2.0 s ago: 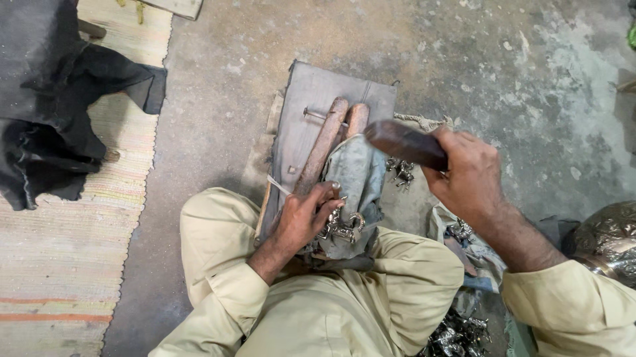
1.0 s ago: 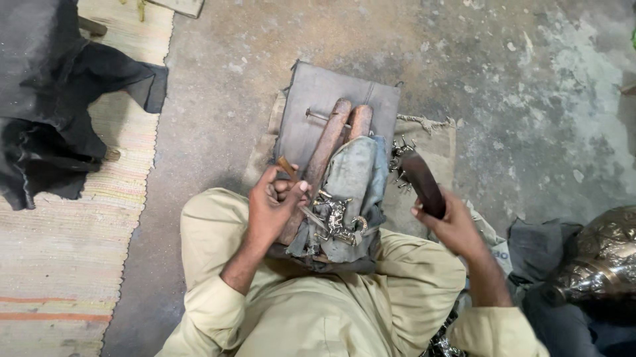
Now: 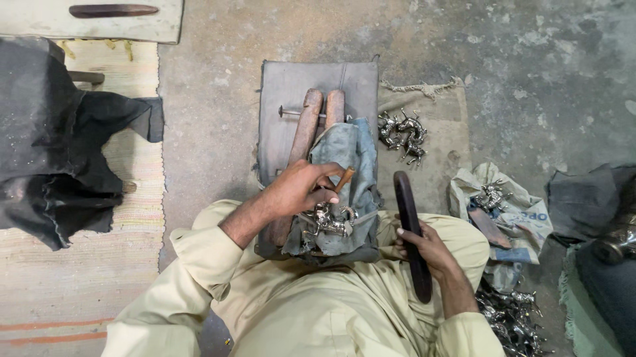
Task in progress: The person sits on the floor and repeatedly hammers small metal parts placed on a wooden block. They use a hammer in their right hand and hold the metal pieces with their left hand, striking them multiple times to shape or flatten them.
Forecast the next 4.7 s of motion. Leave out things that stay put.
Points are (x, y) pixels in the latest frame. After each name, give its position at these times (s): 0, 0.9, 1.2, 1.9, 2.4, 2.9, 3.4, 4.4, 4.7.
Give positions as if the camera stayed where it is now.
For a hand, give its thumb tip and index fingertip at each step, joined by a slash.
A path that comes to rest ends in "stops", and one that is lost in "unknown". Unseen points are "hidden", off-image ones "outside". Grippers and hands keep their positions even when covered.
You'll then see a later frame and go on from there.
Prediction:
dark wooden mallet stick: (412, 236) (419, 175) (413, 175) (405, 164) (401, 165) (405, 180) (387, 180) (362, 136) (367, 135)
small brown-handled chisel: (338, 187) (337, 190) (335, 189) (332, 185) (326, 184) (302, 166) (294, 198) (291, 202) (288, 200)
left hand: (337, 200)/(345, 175) (336, 201)/(341, 177) (335, 201)/(338, 176) (330, 196)/(334, 172) (324, 195)/(330, 171) (307, 177)/(304, 160) (310, 203)/(296, 191) (303, 206)/(289, 194) (301, 206)/(288, 190)
right hand: (399, 232)/(397, 221) (418, 187)/(420, 167) (412, 184)/(410, 164) (408, 176)/(410, 159) (410, 175)/(407, 155) (404, 198)/(410, 186) (382, 193)/(390, 177) (362, 147)/(348, 134) (355, 145)/(337, 133)

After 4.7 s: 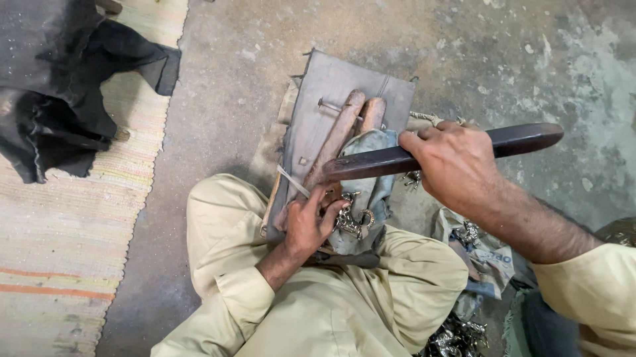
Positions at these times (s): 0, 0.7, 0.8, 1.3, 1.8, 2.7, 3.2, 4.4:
dark wooden mallet stick: (442, 152) (428, 149) (439, 154) (440, 158) (435, 174) (441, 169) (453, 164) (433, 165)
small brown-handled chisel: (333, 193) (335, 189) (334, 193) (316, 189) (340, 204) (343, 201) (341, 202) (338, 202)
left hand: (344, 202)/(336, 183) (343, 200)/(335, 179) (341, 201)/(334, 177) (334, 197)/(322, 186) (356, 209)/(340, 205) (356, 208)/(340, 198) (354, 207)/(338, 199) (352, 209)/(338, 193)
right hand: (426, 158)/(413, 143) (419, 160)/(411, 140) (433, 160)/(416, 146) (428, 164)/(411, 147) (429, 189)/(419, 162) (437, 180)/(423, 156) (438, 174)/(425, 157) (432, 178)/(418, 154)

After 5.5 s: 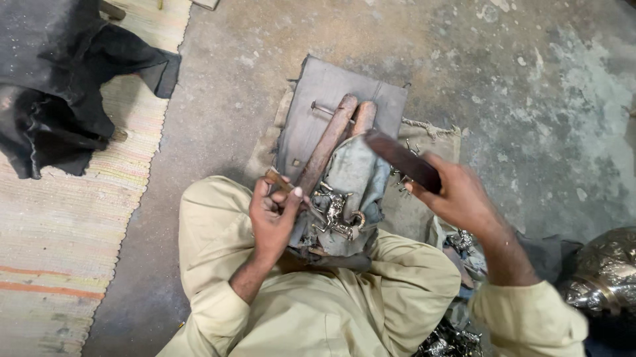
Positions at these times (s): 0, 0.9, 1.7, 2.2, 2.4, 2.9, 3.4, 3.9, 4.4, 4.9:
dark wooden mallet stick: (419, 171) (390, 261) (396, 258) (394, 243) (394, 243) (397, 253) (419, 247) (439, 222) (439, 215) (444, 225)
small brown-handled chisel: (292, 192) hidden (370, 192) (329, 157) (335, 160) (358, 181) (377, 205) stops
left hand: (296, 193)/(288, 186) outside (372, 202)/(373, 187) (334, 162)/(332, 147) (340, 169)/(340, 157) (357, 197)/(360, 181) (374, 216)/(378, 198) (376, 217)/(378, 198) (373, 213)/(376, 198) (369, 212)/(375, 198)
right hand: (415, 191)/(423, 179) (373, 252)/(376, 257) (382, 248)/(383, 255) (380, 241)/(385, 248) (380, 239)/(383, 247) (387, 247)/(383, 242) (401, 256)/(408, 238) (436, 232)/(444, 210) stops

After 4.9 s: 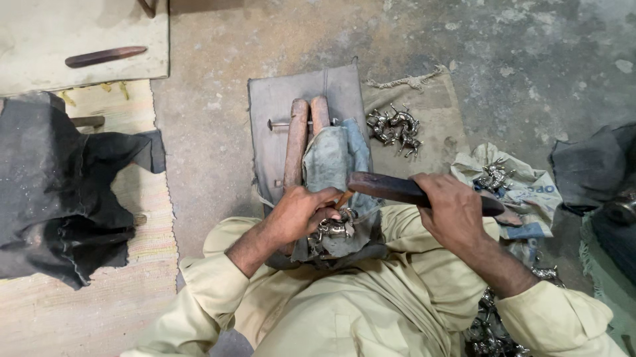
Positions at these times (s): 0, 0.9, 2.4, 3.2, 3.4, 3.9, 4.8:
dark wooden mallet stick: (424, 193) (425, 194) (415, 220) (410, 222) (411, 218) (407, 231) (403, 234)
small brown-handled chisel: (341, 202) (336, 199) (337, 216) (334, 219) (331, 219) (330, 219) (326, 221)
left hand: (339, 214)/(339, 198) (334, 212)/(334, 197) (331, 225)/(341, 209) (325, 229)/(338, 214) (321, 227)/(337, 211) (312, 227)/(334, 214) (310, 226)/(327, 215)
right hand: (421, 202)/(417, 178) (421, 201)/(418, 179) (401, 232)/(415, 221) (414, 232)/(412, 209) (411, 234)/(418, 209) (410, 241)/(409, 217) (405, 250)/(409, 221)

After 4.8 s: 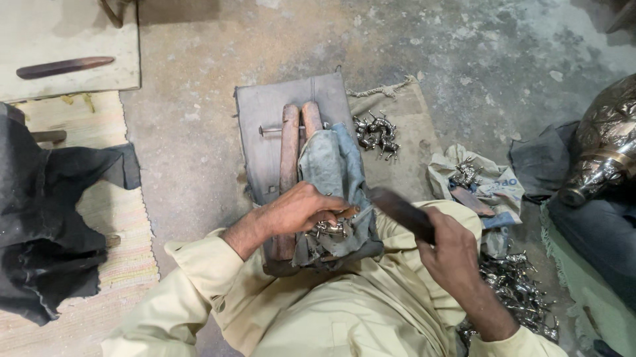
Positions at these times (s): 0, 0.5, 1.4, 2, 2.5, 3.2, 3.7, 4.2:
dark wooden mallet stick: (417, 222) (422, 213) (408, 216) (419, 163) (427, 163) (428, 166) (429, 162) (435, 166)
small brown-handled chisel: (345, 214) (346, 211) (332, 199) (345, 196) (349, 196) (349, 198) (348, 199) (335, 194)
left hand: (329, 221)/(347, 209) (338, 220)/(350, 203) (336, 210)/(330, 189) (345, 207)/(340, 191) (346, 207)/(345, 189) (346, 208)/(349, 187) (345, 208)/(348, 191) (339, 205)/(333, 188)
right hand: (420, 237)/(422, 209) (423, 226)/(426, 197) (396, 231)/(400, 218) (418, 173)/(408, 153) (427, 172)/(417, 157) (429, 177)/(421, 154) (427, 170)/(418, 147) (432, 170)/(416, 160)

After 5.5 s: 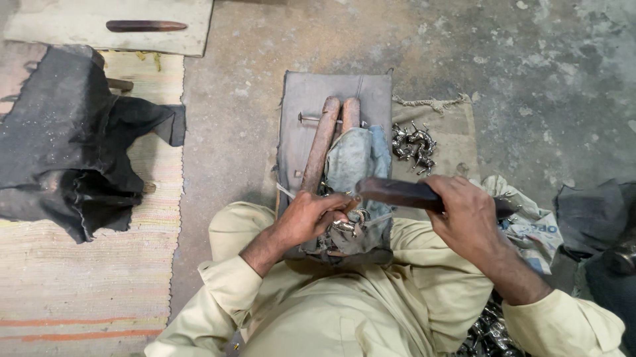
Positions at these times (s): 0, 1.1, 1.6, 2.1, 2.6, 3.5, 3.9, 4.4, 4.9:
dark wooden mallet stick: (435, 198) (429, 190) (433, 187) (439, 204) (428, 247) (407, 267) hidden hidden hidden
small brown-handled chisel: (350, 205) (349, 207) (347, 205) (343, 204) (290, 192) (274, 186) (271, 160) (266, 125) (248, 195)
thin grey strap: (285, 191) (285, 191) (285, 191) (285, 191) (285, 191) (285, 191) (319, 192) (296, 168) (305, 196)
left hand: (338, 216)/(349, 198) (336, 217)/(352, 199) (338, 216)/(346, 196) (341, 215)/(345, 195) (295, 198)/(293, 184) (286, 184)/(285, 175) (308, 155)/(313, 158) (243, 93)/(257, 104) (250, 194)/(254, 177)
right hand: (430, 208)/(424, 183) (428, 202)/(433, 184) (432, 198)/(437, 178) (440, 215)/(428, 189) (408, 243)/(414, 241) (408, 221)/(406, 212) (384, 204)/(380, 198) (379, 200)/(377, 204) (375, 209)/(376, 216)

